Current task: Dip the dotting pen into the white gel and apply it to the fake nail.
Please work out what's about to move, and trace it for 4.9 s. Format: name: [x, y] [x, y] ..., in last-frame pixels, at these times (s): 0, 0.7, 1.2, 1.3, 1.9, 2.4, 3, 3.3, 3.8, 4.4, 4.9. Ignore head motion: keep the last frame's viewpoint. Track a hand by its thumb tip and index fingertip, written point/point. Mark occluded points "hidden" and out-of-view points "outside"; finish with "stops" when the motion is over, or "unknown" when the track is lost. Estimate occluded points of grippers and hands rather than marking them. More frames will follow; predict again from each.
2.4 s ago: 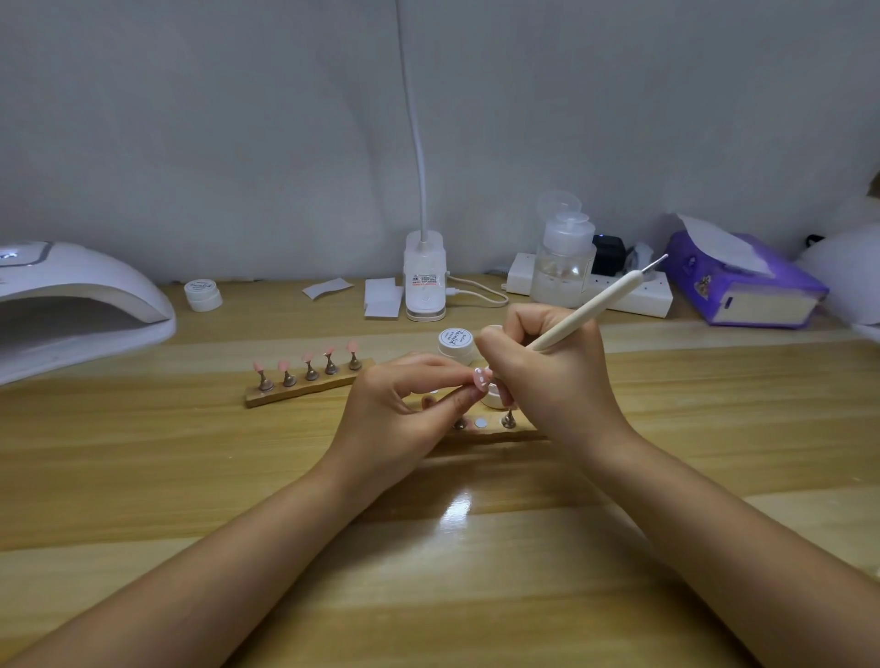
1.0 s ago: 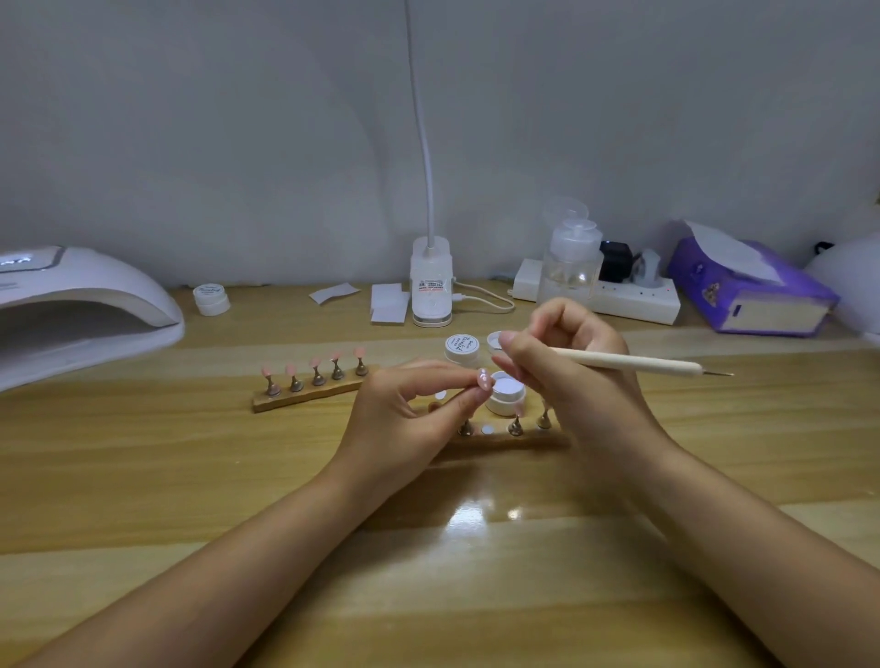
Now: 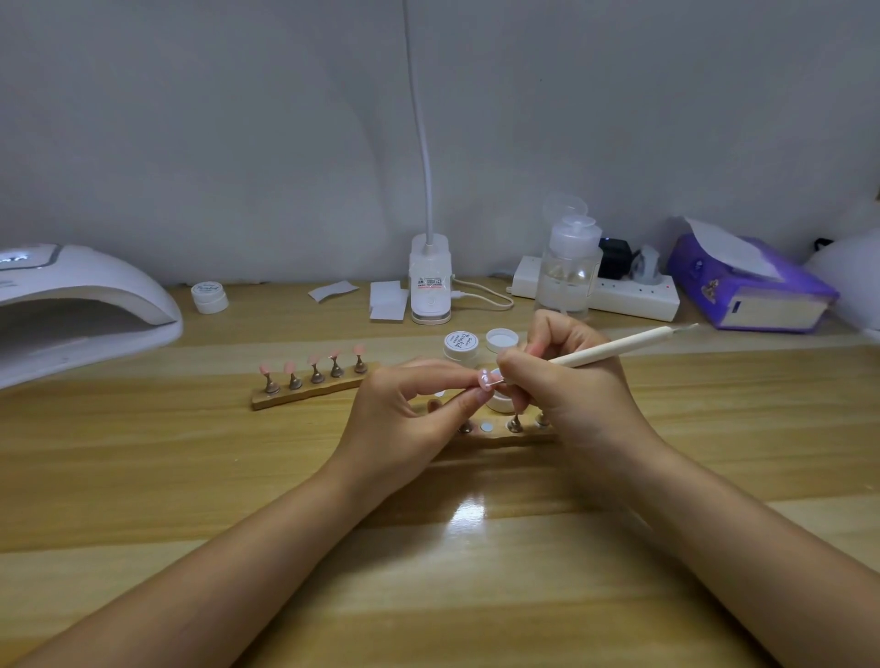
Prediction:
cream dotting pen: [594, 354] [595, 354] [595, 354] [595, 353] [593, 353] [594, 352] [594, 354] [603, 353] [586, 396] [573, 408] [571, 425]
pink fake nail on metal peg: [484, 380] [484, 380] [485, 380] [485, 380] [484, 379] [485, 380] [484, 380] [484, 380] [483, 377] [484, 372] [492, 411]
left hand: [495, 385]/[497, 356] [494, 388]/[500, 357] [491, 387]/[498, 353] [491, 389]/[498, 353] [491, 388]/[497, 357] [493, 387]/[499, 358] [493, 388]/[499, 352] [493, 387]/[499, 359] [490, 388]/[498, 363] [498, 392]/[504, 360] [499, 438]/[487, 363]
right hand: [491, 358]/[527, 366] [491, 358]/[528, 368] [492, 360]/[528, 367] [491, 361]/[523, 368] [488, 360]/[524, 371] [491, 359]/[527, 369] [489, 361]/[526, 373] [495, 348]/[532, 362] [478, 353]/[513, 345] [480, 379]/[512, 353] [484, 405]/[508, 383]

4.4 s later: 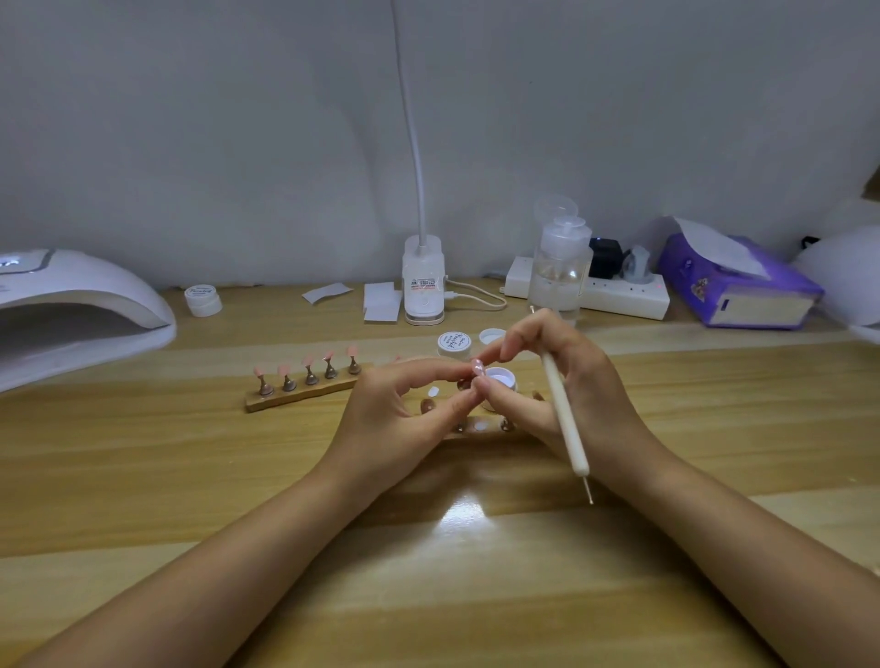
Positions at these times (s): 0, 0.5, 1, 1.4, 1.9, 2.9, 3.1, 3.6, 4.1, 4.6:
cream dotting pen: [562, 406] [562, 423] [563, 421] [574, 419] [567, 425] [569, 406] [566, 410] [562, 407] [627, 301] [559, 326]
pink fake nail on metal peg: [474, 372] [483, 410] [481, 415] stops
pink fake nail on metal peg: [507, 424] [507, 424] [507, 424] [507, 424] [504, 414] [495, 376] [492, 376] [475, 367] stops
left hand: [488, 391]/[494, 359] [491, 437]/[478, 362] [487, 432]/[484, 373] [476, 434]/[478, 381] [478, 433]/[477, 382] [484, 392]/[495, 364] [484, 392]/[496, 360] [474, 387]/[484, 368] [477, 380]/[484, 366] [480, 380]/[491, 362]
right hand: [471, 378]/[502, 352] [476, 404]/[499, 382] [478, 422]/[499, 387] [499, 421]/[515, 392] [497, 419]/[510, 399] [486, 384]/[503, 359] [483, 383]/[497, 360] [469, 392]/[483, 344] [554, 261]/[522, 312] [498, 309]/[530, 357]

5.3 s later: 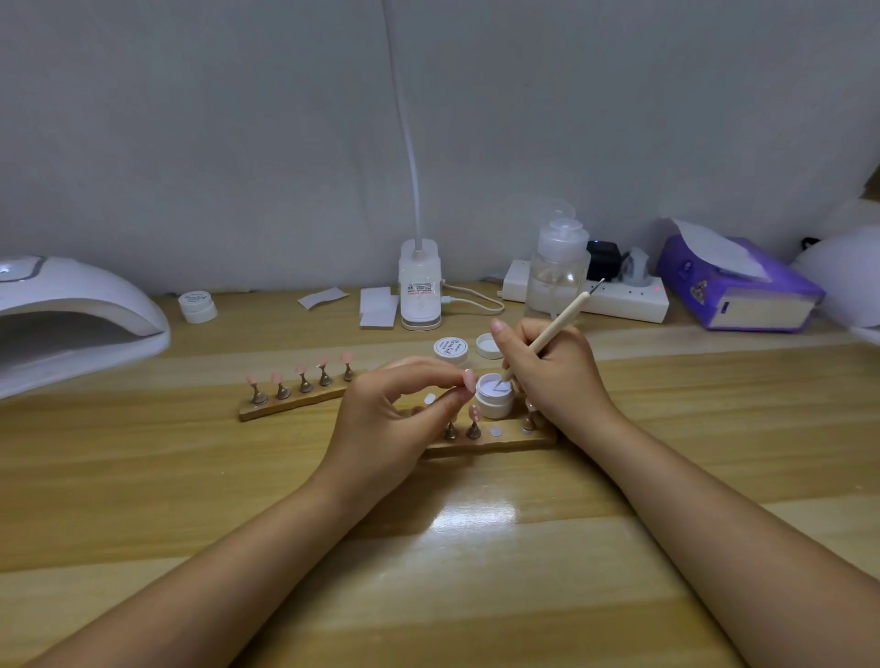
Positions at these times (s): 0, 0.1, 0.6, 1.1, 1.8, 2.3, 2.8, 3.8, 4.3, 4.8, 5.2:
cream dotting pen: [550, 333] [549, 334] [575, 325] [607, 309] [587, 349] [582, 354] stops
right hand: [495, 317]/[522, 366] [493, 319]/[520, 366] [518, 299]/[525, 350] [541, 264]/[522, 310] [477, 328]/[513, 363] [478, 344]/[518, 372] [478, 342]/[514, 367] [474, 344]/[507, 377] [474, 344]/[507, 376] [474, 344]/[510, 376] [477, 343]/[513, 370]

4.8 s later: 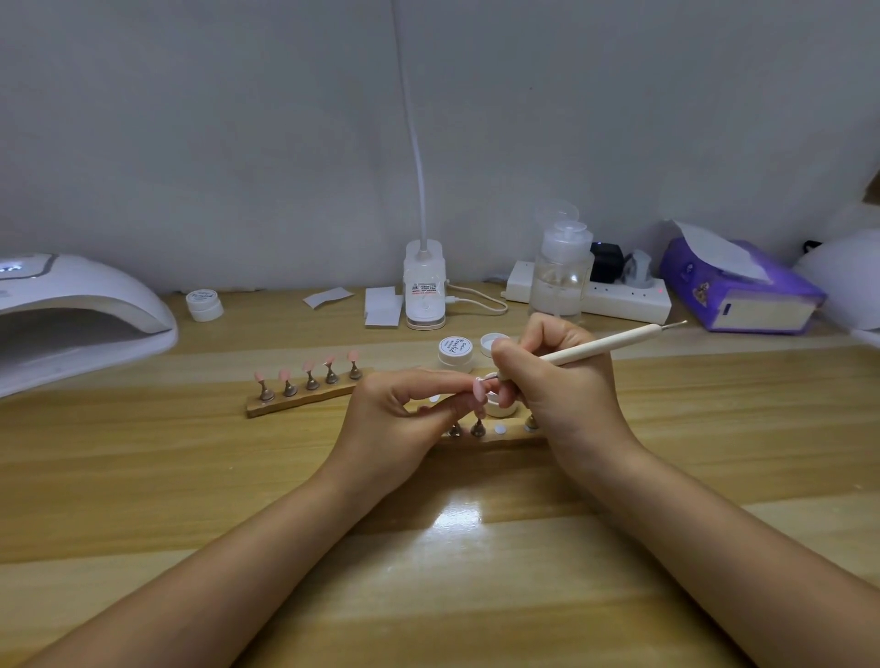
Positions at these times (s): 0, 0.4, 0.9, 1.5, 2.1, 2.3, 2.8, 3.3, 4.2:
cream dotting pen: [583, 351] [585, 349] [590, 349] [608, 327] [572, 332] [558, 336] [552, 344] [577, 325] [593, 327]
right hand: [480, 342]/[516, 374] [483, 342]/[519, 368] [491, 338]/[520, 365] [514, 295]/[532, 329] [487, 315]/[528, 349] [481, 328]/[532, 357] [474, 335]/[520, 366] [499, 306]/[539, 347] [493, 294]/[508, 336]

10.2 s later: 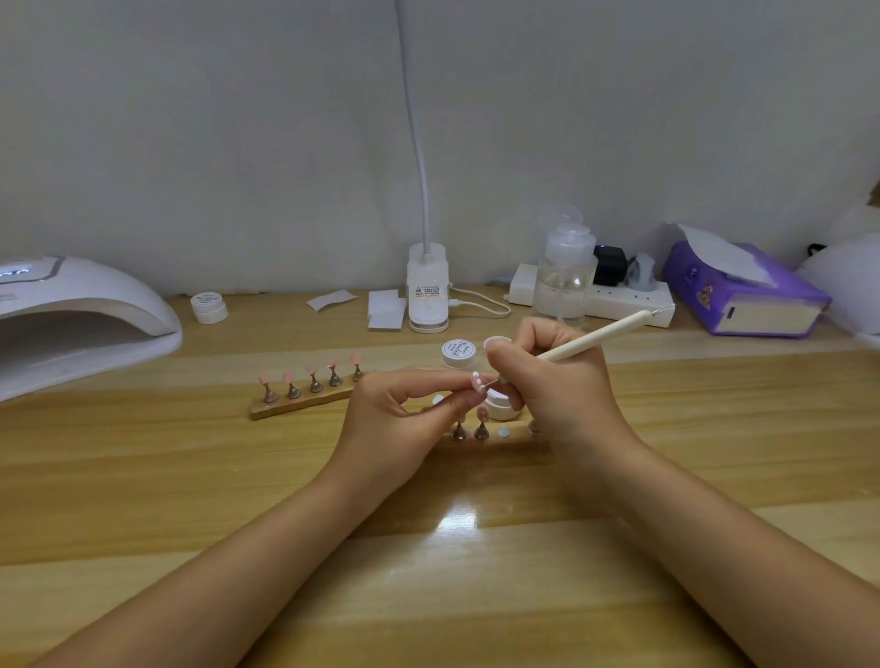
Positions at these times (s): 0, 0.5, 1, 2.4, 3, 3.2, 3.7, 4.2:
cream dotting pen: [579, 346] [577, 345] [577, 346] [582, 346] [613, 379] [557, 410] [549, 416] [581, 394]
pink fake nail on metal peg: [477, 381] [477, 381] [476, 382] [477, 381] [475, 378] [468, 373] [469, 375] [494, 352]
left hand: [484, 393]/[485, 354] [482, 394]/[489, 356] [484, 393]/[487, 358] [483, 392]/[483, 358] [479, 393]/[482, 361] [478, 390]/[484, 359] [478, 389]/[486, 368] [501, 423]/[487, 375]
right hand: [477, 341]/[512, 379] [477, 342]/[512, 379] [477, 343]/[516, 375] [482, 341]/[517, 370] [530, 290]/[519, 354] [460, 374]/[502, 346] [461, 381]/[489, 351] [483, 353]/[519, 327]

